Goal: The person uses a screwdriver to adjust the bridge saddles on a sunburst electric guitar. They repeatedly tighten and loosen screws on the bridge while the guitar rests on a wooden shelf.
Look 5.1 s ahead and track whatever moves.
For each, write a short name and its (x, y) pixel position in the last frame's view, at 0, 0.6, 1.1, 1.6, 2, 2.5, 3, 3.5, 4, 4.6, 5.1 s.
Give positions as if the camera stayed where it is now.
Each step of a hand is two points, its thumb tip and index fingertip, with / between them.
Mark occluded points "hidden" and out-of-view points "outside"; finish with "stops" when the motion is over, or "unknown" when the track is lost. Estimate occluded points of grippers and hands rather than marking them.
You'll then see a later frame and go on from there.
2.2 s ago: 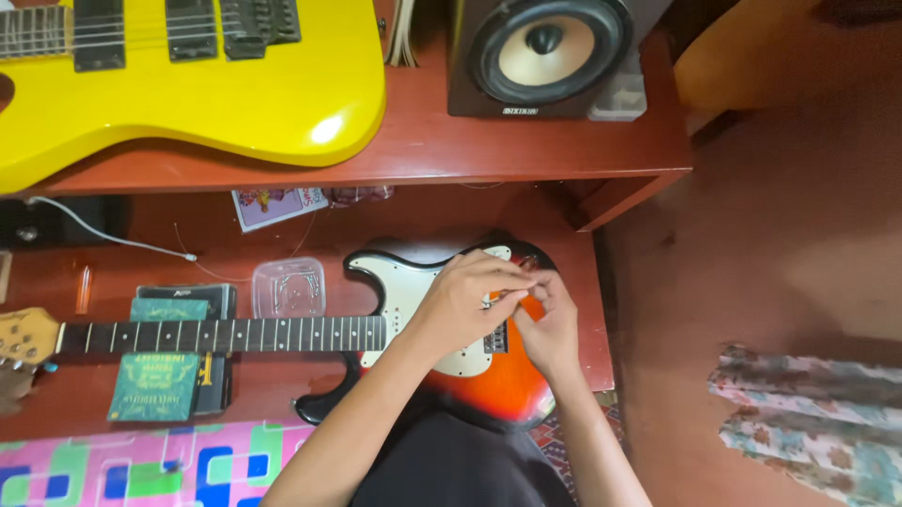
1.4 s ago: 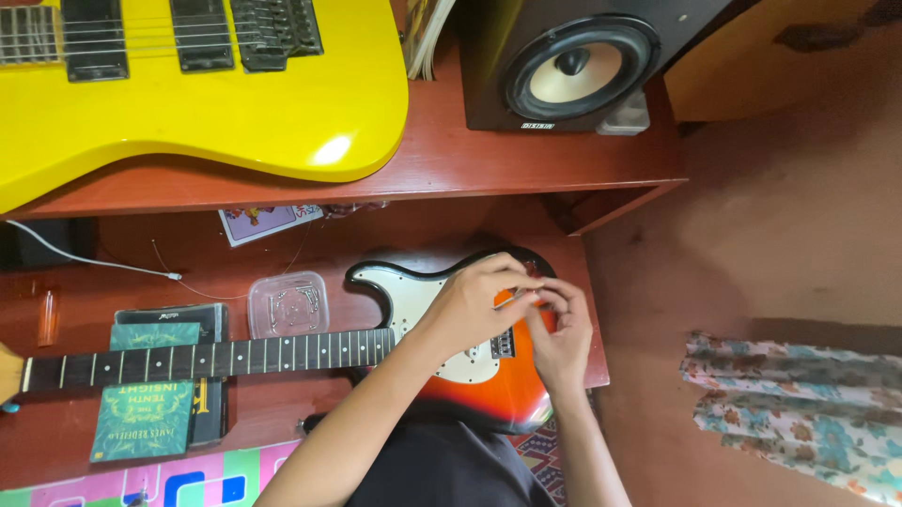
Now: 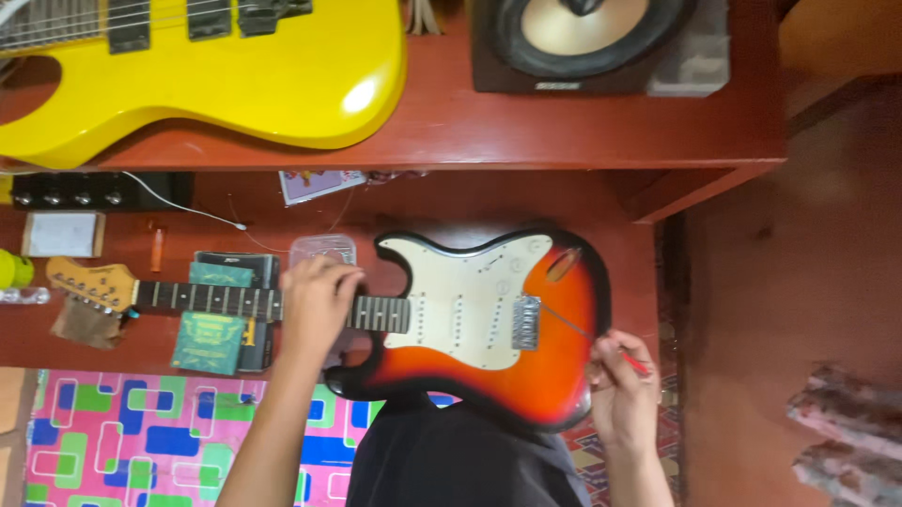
red-handled screwdriver: (598, 339) (490, 387) (457, 381) (450, 381) (446, 365) (434, 361) (431, 344) (445, 349) (437, 348) (434, 357) (450, 350)
left hand: (359, 276)/(360, 273) (312, 267)/(311, 265) (435, 358)/(436, 355) (434, 354)/(431, 355) (410, 334)/(423, 329) (414, 372)/(431, 366) (428, 358)/(429, 346) (435, 363)/(444, 356) (430, 369)/(421, 367) (452, 377)/(442, 345) (455, 363)/(461, 355)
right hand: (603, 348)/(614, 337) (519, 387)/(498, 385) (471, 370)/(459, 376) (461, 367)/(451, 375) (443, 354)/(441, 352) (445, 352)/(448, 351) (442, 348)/(447, 337) (442, 353)/(452, 330) (449, 366)/(465, 324) (445, 359)/(440, 340) (455, 360)/(459, 319)

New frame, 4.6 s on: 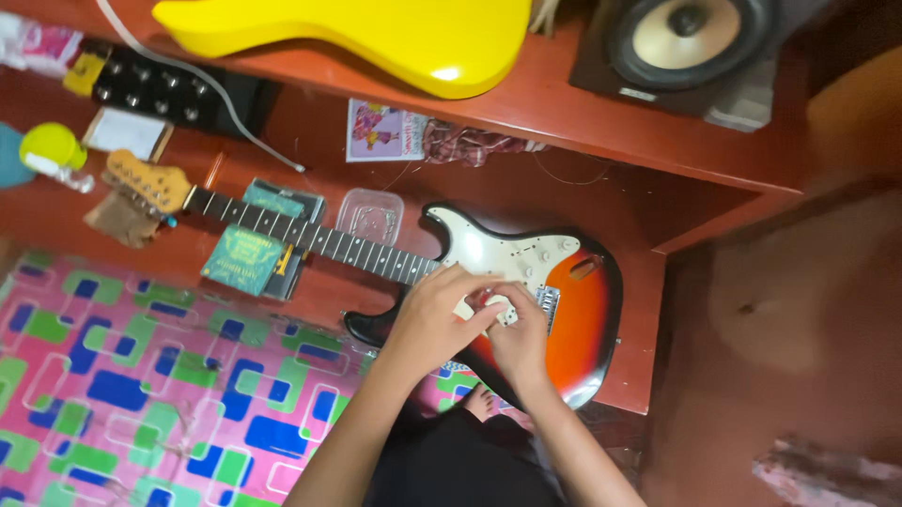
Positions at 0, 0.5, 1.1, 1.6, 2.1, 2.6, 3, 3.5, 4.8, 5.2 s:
red-handled screwdriver: (479, 299) (498, 292) (480, 293) (480, 303) (483, 305) (515, 340) (514, 318) (450, 320) (575, 319) (578, 316)
left hand: (499, 310)/(498, 280) (505, 300)/(514, 292) (493, 306)/(497, 280) (475, 308)/(483, 299) (480, 305)/(483, 300) (471, 320)/(472, 319) (467, 315)/(468, 313) (362, 220)/(364, 219) (531, 322)/(532, 319) (533, 321)/(533, 320)
right hand: (479, 311)/(483, 290) (493, 310)/(508, 271) (475, 308)/(483, 292) (478, 318)/(491, 285) (473, 325)/(485, 298) (535, 321)/(544, 306) (545, 302)/(549, 295) (466, 291)/(461, 284) (582, 312)/(576, 315) (579, 310)/(570, 314)

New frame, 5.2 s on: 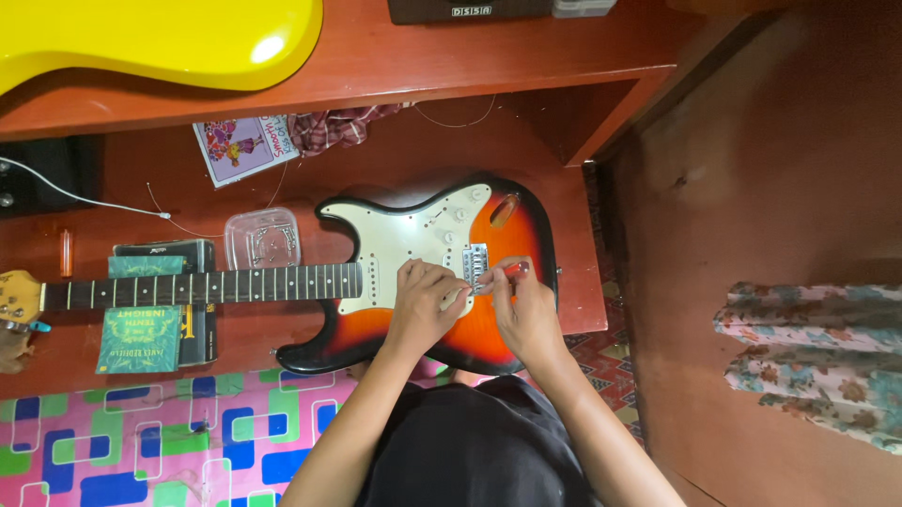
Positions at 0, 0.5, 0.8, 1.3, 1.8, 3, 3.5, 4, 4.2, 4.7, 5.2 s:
red-handled screwdriver: (502, 276) (481, 278) (476, 278) (476, 274) (472, 276) (469, 270) (478, 268) (479, 265) (482, 267) (474, 266) (469, 274)
left hand: (468, 291)/(467, 289) (460, 294)/(463, 292) (452, 273)/(468, 252) (490, 272)/(484, 262) (492, 275)/(477, 270) (476, 277)/(476, 262) (484, 268)/(489, 256) (483, 265)/(487, 255) (483, 266)/(487, 255) (481, 271)/(473, 259) (485, 285)/(482, 258)
right hand: (500, 270)/(494, 276) (473, 280)/(473, 277) (469, 286)/(468, 273) (482, 292)/(479, 276) (487, 287)/(483, 270) (473, 288)/(485, 269) (488, 286)/(492, 273) (484, 277)/(485, 258) (488, 282)/(486, 266) (474, 285)/(477, 263) (480, 287)/(476, 273)

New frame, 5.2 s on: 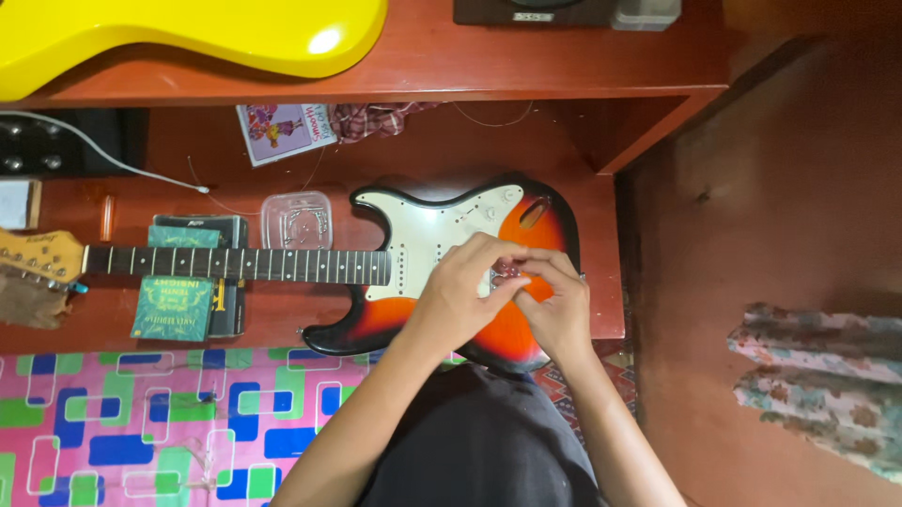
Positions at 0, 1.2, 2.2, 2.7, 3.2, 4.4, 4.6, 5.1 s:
red-handled screwdriver: (507, 270) (506, 270) (505, 270) (515, 280) (512, 272) (512, 259) (508, 258) (526, 248)
left hand: (525, 282)/(525, 256) (526, 280)/(509, 268) (524, 291)/(507, 267) (501, 281)/(506, 265) (491, 281)/(498, 277) (532, 274)/(539, 226) (530, 272)/(542, 220) (531, 242)/(544, 207)
right hand: (515, 284)/(513, 270) (505, 287)/(510, 267) (505, 285)/(511, 269) (509, 289)/(527, 256) (511, 262)/(520, 261) (510, 290)/(497, 256) (511, 298)/(497, 245) (508, 274)/(503, 255)

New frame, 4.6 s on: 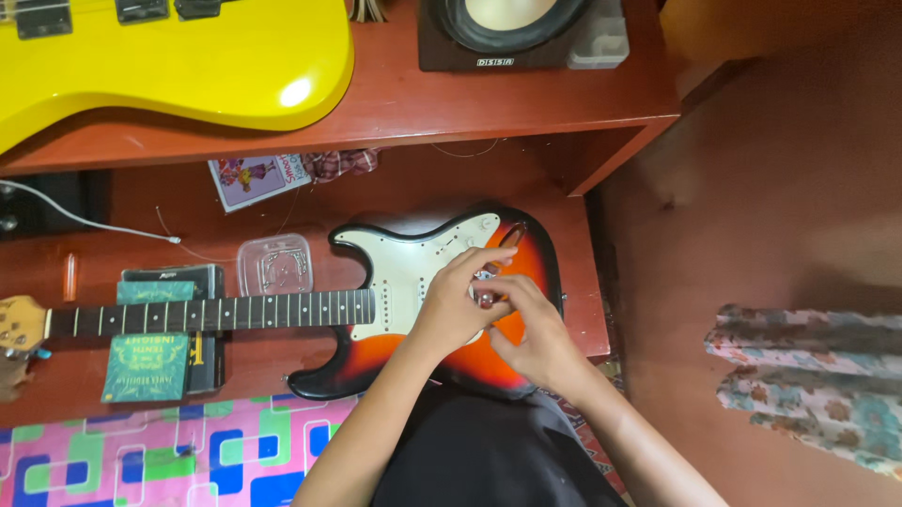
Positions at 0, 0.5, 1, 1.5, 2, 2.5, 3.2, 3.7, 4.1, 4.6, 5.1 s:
red-handled screwdriver: (486, 293) (503, 282) (518, 285) (502, 296) (498, 316) (510, 313) (514, 306) (509, 304) (504, 304) (489, 293) (506, 293)
left hand: (508, 306)/(515, 255) (507, 279)/(517, 244) (478, 320)/(474, 305) (477, 320)/(474, 318) stops
right hand: (492, 331)/(475, 283) (488, 308)/(481, 289) (506, 285)/(501, 274) (500, 303)/(494, 296) (490, 322)/(486, 307) (513, 307)/(510, 298) (505, 305)/(509, 302) (500, 306)/(501, 302) (504, 309)/(493, 296) (477, 300)/(478, 294) (497, 291)/(493, 270)

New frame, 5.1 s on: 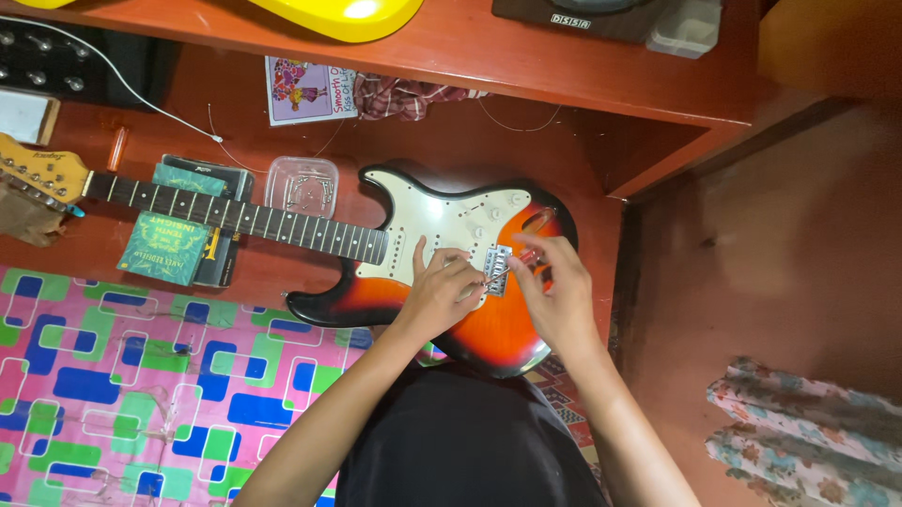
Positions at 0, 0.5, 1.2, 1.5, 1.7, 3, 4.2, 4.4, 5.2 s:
red-handled screwdriver: (520, 262) (509, 251) (523, 260) (507, 256) (508, 255) (545, 223) (516, 247) (515, 244) (513, 234)
left hand: (482, 291)/(482, 285) (486, 292)/(480, 287) (482, 289)/(483, 286) (483, 290)/(480, 286) (484, 287)/(480, 284) (432, 261)/(431, 262) (476, 254)/(477, 255) (477, 255)/(478, 255) (501, 225)/(520, 218)
right hand: (512, 258)/(513, 236) (501, 257)/(496, 231) (520, 270)/(509, 252) (494, 260)/(490, 240) (505, 261)/(492, 237) (569, 213)/(579, 190) (516, 252)/(527, 253) (515, 250)/(525, 252) (513, 263)/(512, 259)

